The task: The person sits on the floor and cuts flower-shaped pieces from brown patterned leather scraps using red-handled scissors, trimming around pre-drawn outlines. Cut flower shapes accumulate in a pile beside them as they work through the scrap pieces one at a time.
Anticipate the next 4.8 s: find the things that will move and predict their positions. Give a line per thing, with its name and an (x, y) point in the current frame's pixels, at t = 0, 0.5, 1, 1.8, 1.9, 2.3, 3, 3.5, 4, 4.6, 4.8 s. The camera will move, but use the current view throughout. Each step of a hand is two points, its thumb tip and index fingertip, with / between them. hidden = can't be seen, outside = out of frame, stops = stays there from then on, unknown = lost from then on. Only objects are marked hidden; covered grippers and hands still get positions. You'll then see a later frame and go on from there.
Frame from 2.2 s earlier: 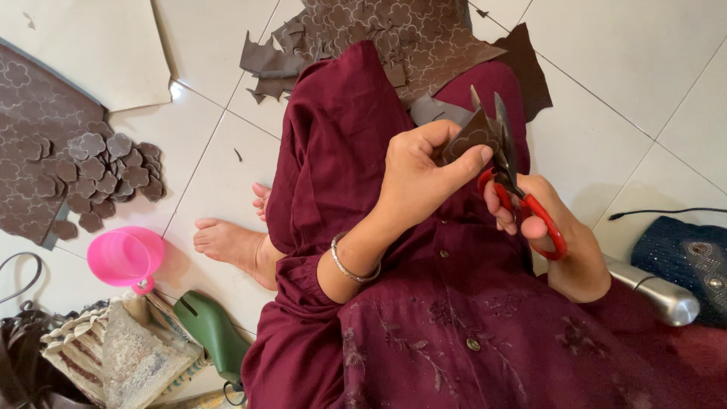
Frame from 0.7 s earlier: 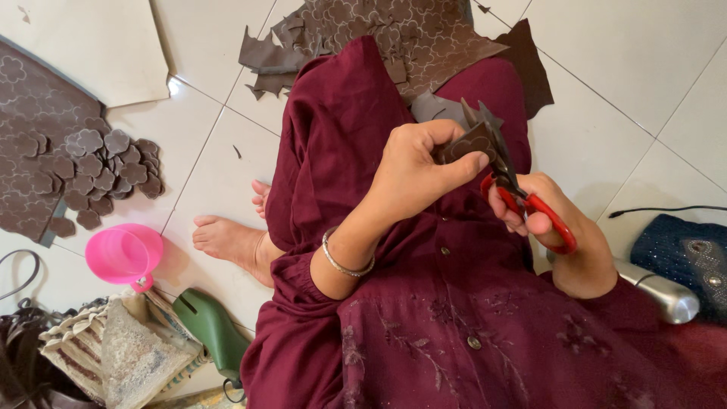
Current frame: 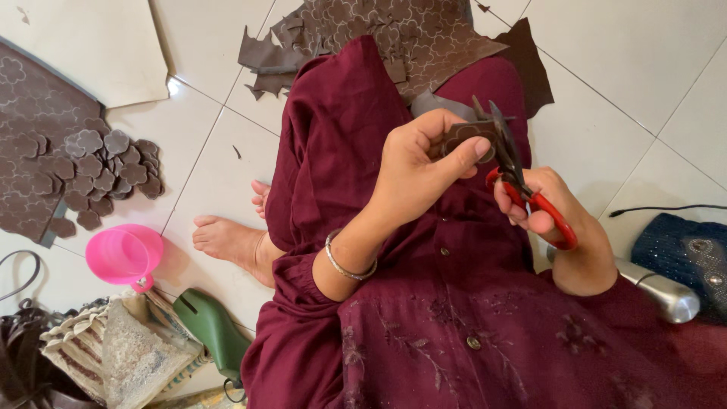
red-handled scissors: (512, 178) (515, 177) (512, 177) (511, 178) (512, 180) (509, 180) (503, 173) (507, 176) (512, 165) (555, 137) (539, 133)
small brown leather flower piece: (469, 139) (467, 136) (470, 139) (469, 142) (468, 141) (467, 141) (471, 138) (468, 140) (466, 137) (487, 137) (476, 124)
right hand: (550, 225)/(514, 212) (550, 223)/(514, 209) (554, 223)/(509, 210) (554, 229)/(502, 208) (555, 228)/(508, 210) (558, 224)/(498, 212) (549, 222)/(504, 216) (539, 216)/(507, 214) (538, 219)/(482, 177) (502, 156)/(498, 157) (515, 181)/(491, 131)

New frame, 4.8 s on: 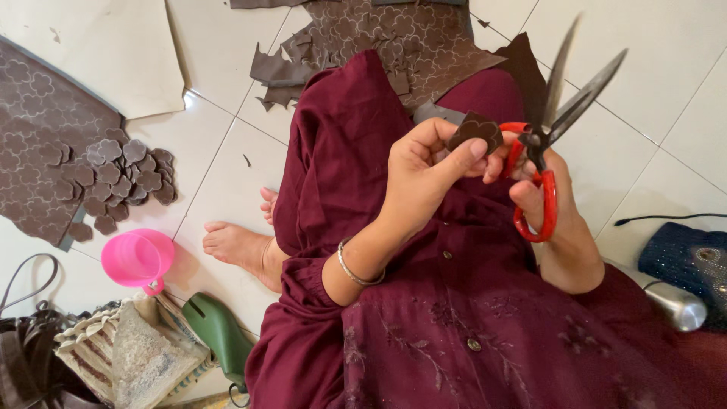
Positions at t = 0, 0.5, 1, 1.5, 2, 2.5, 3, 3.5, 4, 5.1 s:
red-handled scissors: (537, 141) (499, 168) (498, 174) (500, 178) (500, 178) (499, 177) (514, 161) (504, 177) stops
small brown leather flower piece: (476, 133) (471, 134) (469, 137) (470, 142) (471, 142) (471, 142) (468, 135) (463, 140) stops
right hand: (514, 187)/(492, 140) (510, 225)/(472, 178) (524, 222)/(470, 194) (535, 225)/(474, 203) (529, 215)/(486, 197) (508, 204)/(482, 209) (539, 213)/(484, 182) (533, 231)/(478, 192) (551, 231)/(495, 210) (551, 229)/(495, 215)

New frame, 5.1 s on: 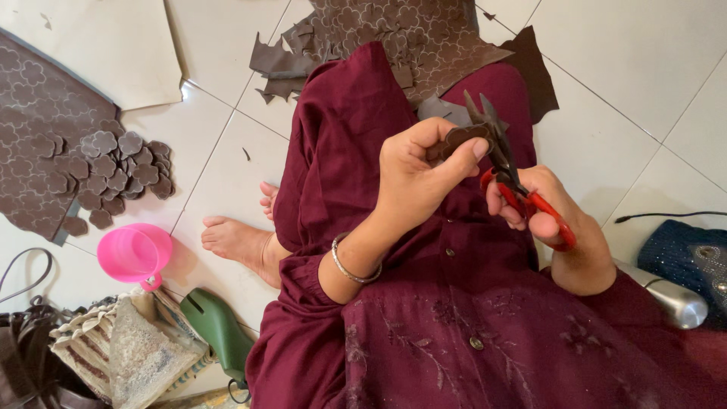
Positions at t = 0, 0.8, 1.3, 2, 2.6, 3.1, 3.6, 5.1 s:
red-handled scissors: (508, 176) (524, 173) (523, 141) (481, 132) (471, 140) (506, 108) (504, 95) (554, 130)
small brown leather flower piece: (466, 140) (455, 144) (478, 130) (440, 99) (444, 104) (469, 121) (466, 116) hidden
left hand: (479, 145)/(471, 150) (467, 148)/(453, 160) (477, 133)/(474, 123) (441, 104)/(435, 99) (445, 111)/(437, 103) (463, 129)/(466, 113) (458, 109)/(463, 102) unknown
right hand: (558, 227)/(499, 211) (556, 214)/(528, 207) (490, 169)/(484, 148) (474, 148)/(453, 146) (469, 158)/(447, 160) (481, 131)/(482, 127) (476, 118)/(476, 119) (544, 121)/(590, 99)

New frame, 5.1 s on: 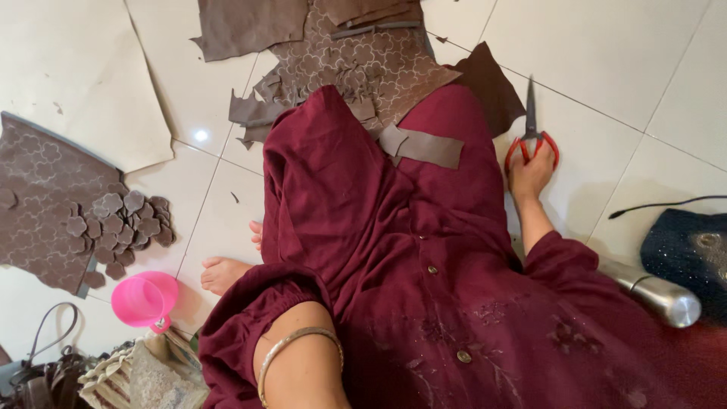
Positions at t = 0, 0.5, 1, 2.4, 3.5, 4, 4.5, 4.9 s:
red-handled scissors: (530, 134) (515, 142) (512, 141) (500, 141) (517, 135) (559, 105) (623, 59) (385, 22)
brown leather strip with flower outlines: (423, 147) (423, 147) (421, 140) (255, 146) (256, 121) (353, 57) (333, 22) (340, 13)
right hand: (519, 127)/(559, 100) (508, 128)/(540, 107) (509, 128)/(537, 106) (496, 134)/(519, 110) (502, 136)/(520, 121) (502, 184)/(511, 177) (590, 31)/(615, 26) (339, 33)/(358, 11)

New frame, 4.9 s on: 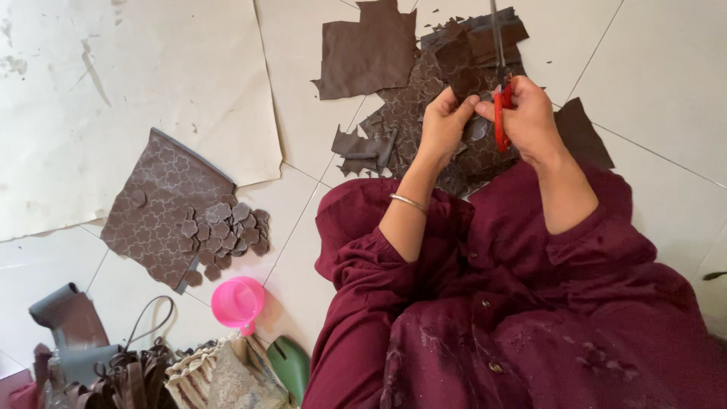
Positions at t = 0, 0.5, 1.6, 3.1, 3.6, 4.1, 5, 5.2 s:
red-handled scissors: (501, 80) (514, 66) (550, 67) (499, 91) (476, 122) (465, 129) stops
brown leather strip with flower outlines: (459, 70) (470, 71) hidden (451, 111) (437, 100) stops
left hand: (489, 74)/(493, 60) (476, 97)/(474, 81) outside/(530, 385) (466, 123)/(462, 121) (446, 107)/(437, 103) stops
right hand: (456, 86)/(476, 70) (470, 78)/(490, 61) (508, 67)/(523, 63) (464, 111)/(476, 100) (464, 136)/(455, 134) (469, 150)/(450, 152) (482, 148)/(466, 163) (484, 150)/(469, 164)

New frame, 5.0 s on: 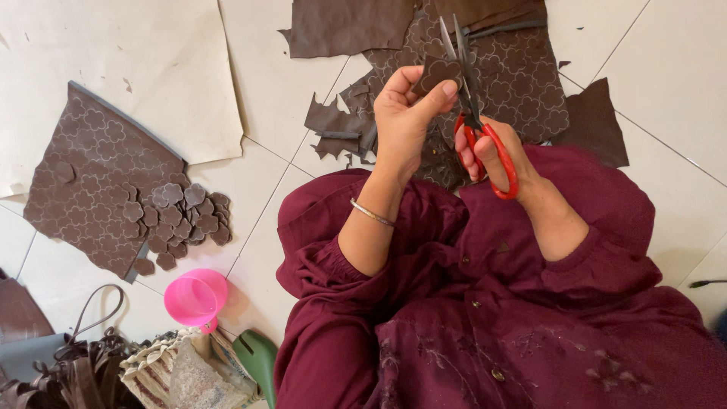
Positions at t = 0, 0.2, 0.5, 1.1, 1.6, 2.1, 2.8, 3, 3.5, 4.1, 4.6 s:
brown leather strip with flower outlines: (437, 72) (435, 72) (430, 71) (434, 79) (432, 78) (432, 81) (431, 80) (435, 78) (427, 78) stops
left hand: (448, 85)/(438, 73) (444, 86)/(435, 72) (438, 83)/(434, 72) (445, 95)/(440, 84) (444, 89)/(443, 85) (443, 91)/(442, 89) (439, 89)/(443, 83) (439, 84)/(439, 80) (436, 86)/(430, 83) (430, 79)/(429, 80) (431, 80)/(426, 83)
right hand: (487, 142)/(463, 149) (489, 144)/(466, 151) (488, 139)/(475, 150) (496, 148)/(463, 144) (494, 154)/(466, 150) (495, 154)/(464, 151) (495, 152)/(475, 156) (495, 150)/(479, 154) (495, 155)/(479, 153) (492, 158)/(489, 156) (494, 155)/(475, 155)

